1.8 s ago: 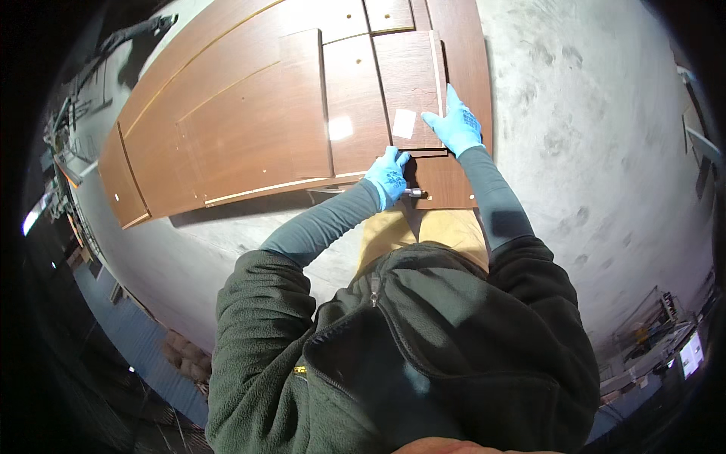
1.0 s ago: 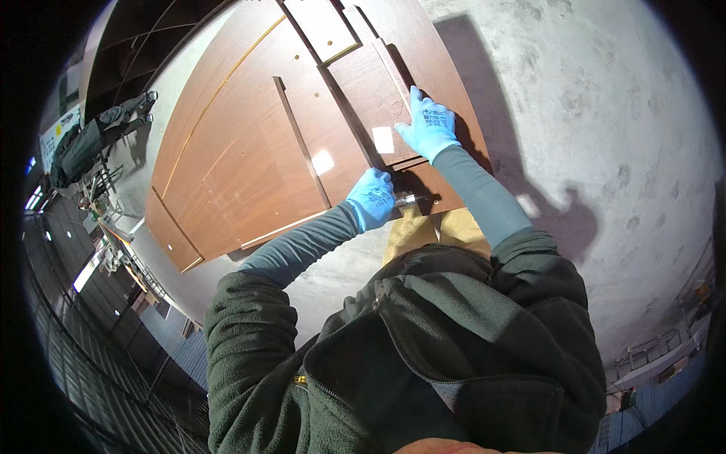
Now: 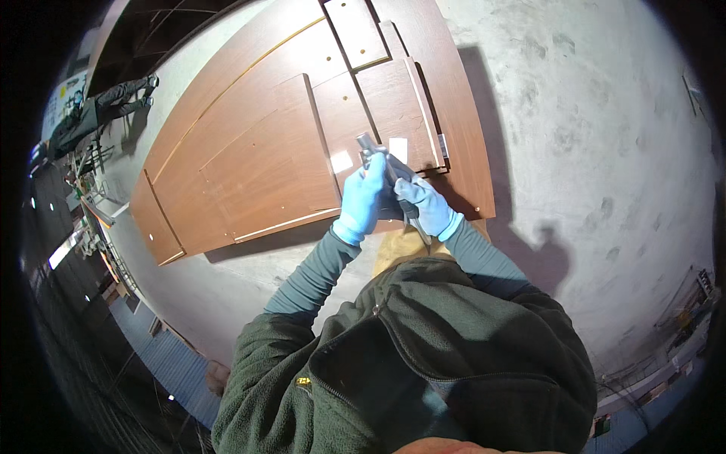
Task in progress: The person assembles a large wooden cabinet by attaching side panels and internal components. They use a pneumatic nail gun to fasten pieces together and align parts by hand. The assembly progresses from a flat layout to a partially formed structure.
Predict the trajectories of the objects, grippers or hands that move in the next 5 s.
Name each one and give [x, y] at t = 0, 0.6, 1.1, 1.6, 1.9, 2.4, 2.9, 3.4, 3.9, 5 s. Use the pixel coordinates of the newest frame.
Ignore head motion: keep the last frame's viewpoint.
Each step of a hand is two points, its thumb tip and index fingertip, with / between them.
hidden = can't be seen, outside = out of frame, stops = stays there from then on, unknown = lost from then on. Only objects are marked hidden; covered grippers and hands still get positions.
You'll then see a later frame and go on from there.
pneumatic air gun with orange trigger: [386, 166] [420, 161] [415, 160] [407, 164] [407, 163] [426, 156] [437, 179] [417, 205] [453, 178] [428, 78]
narrow brown wooden board: [306, 142] [306, 138] [343, 136] [370, 128] [356, 126] [361, 117] [367, 69] [331, 89] [380, 80] [378, 79]
left hand: [385, 158]/[393, 169] [341, 162]/[294, 151] [374, 170]/[326, 153] [396, 178]/[356, 148] [388, 168]/[348, 144] [395, 156]/[350, 132] [402, 94]/[357, 77] [368, 109]/[323, 96] [413, 103]/[375, 83] [404, 126]/[383, 95]
right hand: [401, 183]/[386, 163] [424, 170]/[411, 168] [422, 174]/[409, 169] [412, 171]/[410, 181] [416, 183]/[402, 175] [425, 173]/[423, 168] [438, 193]/[434, 194] [425, 210]/[422, 215] [460, 186]/[451, 183] [430, 91]/[426, 97]

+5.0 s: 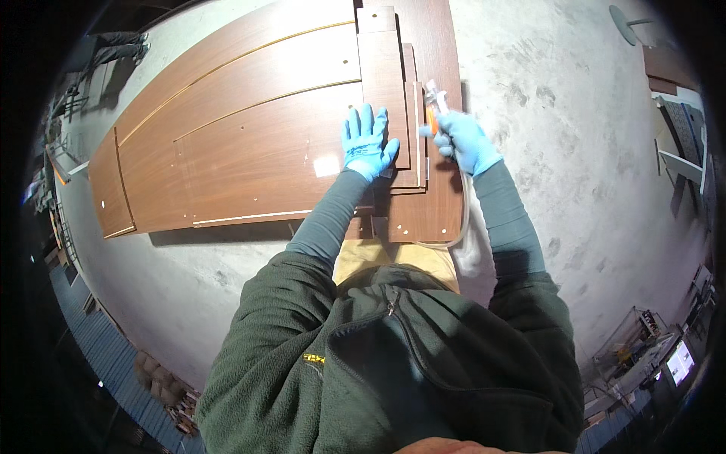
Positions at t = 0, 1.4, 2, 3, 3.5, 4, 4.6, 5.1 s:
pneumatic air gun with orange trigger: [437, 107] [293, 132] [238, 191] [133, 252] [110, 178] [118, 228] [101, 230] [94, 199]
left hand: [394, 143]/[383, 110] [300, 300]/[302, 298] [273, 296]/[278, 292] [142, 271]/[148, 268] [139, 254]/[142, 254] [122, 237]/[117, 230] [115, 237]/[110, 231] [114, 238]/[109, 231]
right hand: [436, 119]/[430, 122] [297, 143]/[291, 150] [233, 194]/[233, 198] [129, 247]/[131, 251] [109, 175]/[108, 179] [116, 222]/[117, 225] [100, 229]/[102, 233] [93, 199]/[95, 200]

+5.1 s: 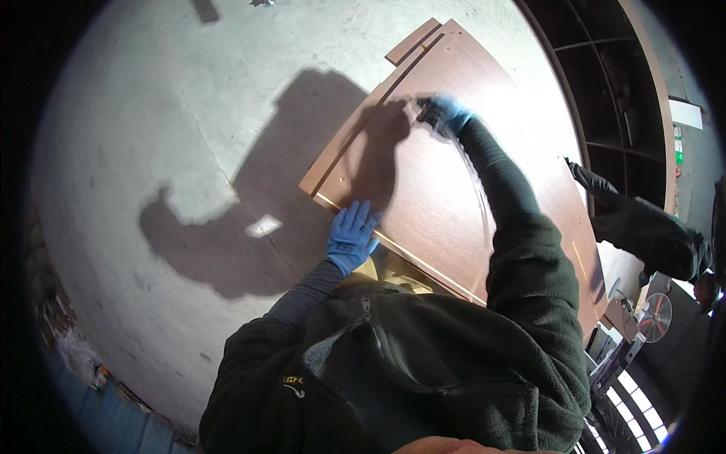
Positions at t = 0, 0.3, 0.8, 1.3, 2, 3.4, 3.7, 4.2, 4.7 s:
pneumatic air gun with orange trigger: [427, 111] [394, 193] [454, 198] [525, 303] [517, 278] [505, 374] [522, 377] [525, 382] [529, 383]
left hand: [376, 239]/[379, 213] [374, 239]/[376, 211] [370, 231]/[373, 200] [364, 230]/[374, 193] unknown
right hand: [419, 101]/[421, 109] [389, 179]/[386, 196] [457, 190]/[447, 207] [519, 296]/[517, 296] [513, 280]/[516, 281] [506, 375]/[505, 372] [522, 379]/[521, 375] [525, 384]/[523, 381] [528, 384]/[527, 383]

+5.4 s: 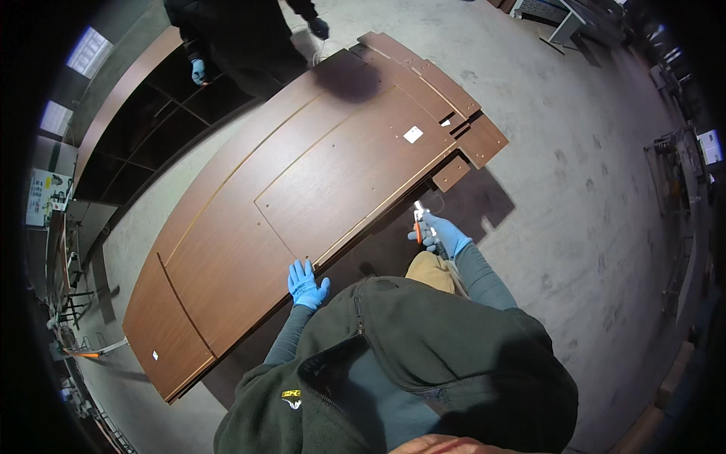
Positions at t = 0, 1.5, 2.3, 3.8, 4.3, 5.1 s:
pneumatic air gun with orange trigger: [422, 222] [455, 102] [450, 110] [475, 127] [469, 126] [468, 98]
narrow brown board with drilled holes: [391, 49] [391, 49] [399, 49] [433, 81] stops
right hand: [427, 210]/[416, 226] [453, 98]/[452, 107] [447, 110]/[453, 116] [467, 127]/[470, 130] [466, 126]/[468, 128] [463, 98]/[460, 103]

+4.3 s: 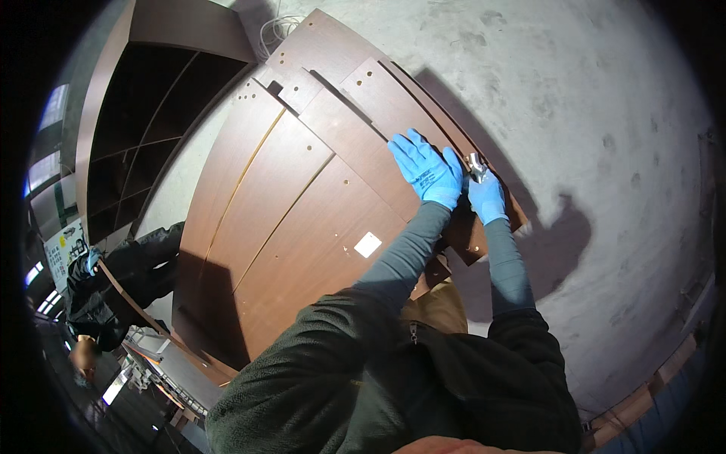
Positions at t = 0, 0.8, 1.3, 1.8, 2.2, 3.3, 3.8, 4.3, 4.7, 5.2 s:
pneumatic air gun with orange trigger: [475, 170] [465, 172] [408, 148] [468, 243] [433, 291] [252, 315] [265, 334] [276, 318] [243, 325] [194, 316]
left hand: [451, 151]/[411, 129] [448, 180]/[429, 144] [446, 187]/[432, 156] [423, 205]/[399, 175] [347, 314]/[317, 307] [294, 340]/[273, 333] [268, 348]/[252, 348] [246, 358]/[241, 365] unknown
right hand: [469, 177]/[476, 170] [454, 180]/[451, 176] [398, 150]/[407, 159] [461, 245]/[460, 250] [425, 293]/[425, 300] [253, 316]/[259, 321] [267, 338]/[276, 341] [273, 321]/[282, 318] [242, 330]/[249, 323] [196, 323]/[201, 314]

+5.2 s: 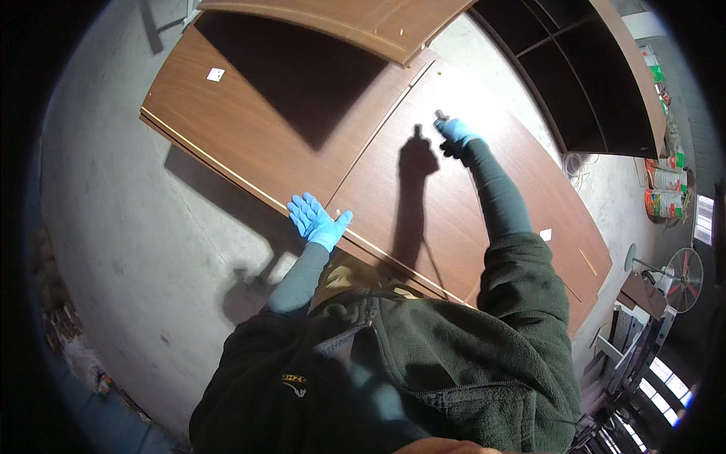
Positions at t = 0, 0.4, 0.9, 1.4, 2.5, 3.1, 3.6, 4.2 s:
pneumatic air gun with orange trigger: [445, 124] [412, 237] [460, 87] [466, 181] [542, 281] [540, 281] [480, 243] [398, 70]
left hand: [350, 214]/[304, 194] [298, 242]/[269, 239] [315, 273]/[295, 267] [314, 261]/[302, 262] [363, 231]/[357, 240] [368, 234]/[355, 242] [291, 194]/[263, 181] [270, 169]/[250, 146]
right hand: [432, 123]/[435, 130] [411, 244]/[417, 243] [455, 90]/[453, 82] [461, 191]/[460, 187] [534, 278]/[536, 279] [534, 279]/[534, 282] [469, 250]/[471, 252] [386, 71]/[396, 71]

